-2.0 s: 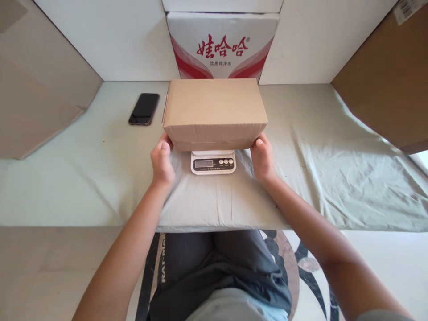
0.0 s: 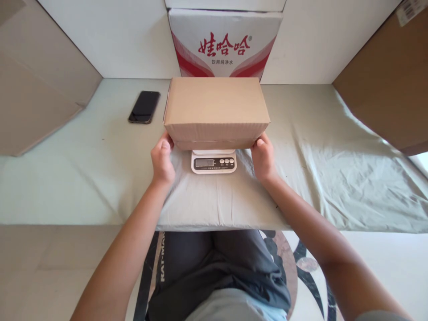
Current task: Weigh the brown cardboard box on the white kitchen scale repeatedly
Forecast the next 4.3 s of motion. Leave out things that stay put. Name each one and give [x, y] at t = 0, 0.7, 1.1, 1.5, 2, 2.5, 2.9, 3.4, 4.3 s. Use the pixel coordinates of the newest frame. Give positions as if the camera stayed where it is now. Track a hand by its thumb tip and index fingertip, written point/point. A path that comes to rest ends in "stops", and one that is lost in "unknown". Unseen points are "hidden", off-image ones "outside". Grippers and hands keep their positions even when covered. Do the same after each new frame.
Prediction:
brown cardboard box: [216, 112] [216, 112] [216, 113] [216, 113] [216, 113] [217, 113] [216, 113] [216, 113] [215, 83]
left hand: [163, 139]/[178, 130] [164, 140]/[177, 130] [163, 139]/[179, 130] [163, 140]/[178, 130] [163, 139]/[177, 130] [162, 139]/[176, 129] [163, 139]/[176, 128] [160, 142]/[173, 127] [146, 92]/[182, 94]
right hand: [255, 137]/[243, 127] [255, 137]/[243, 127] [253, 137]/[243, 127] [253, 138]/[243, 129] [253, 138]/[244, 127] [254, 138]/[245, 125] [253, 138]/[245, 126] [253, 137]/[243, 127] [256, 90]/[244, 78]

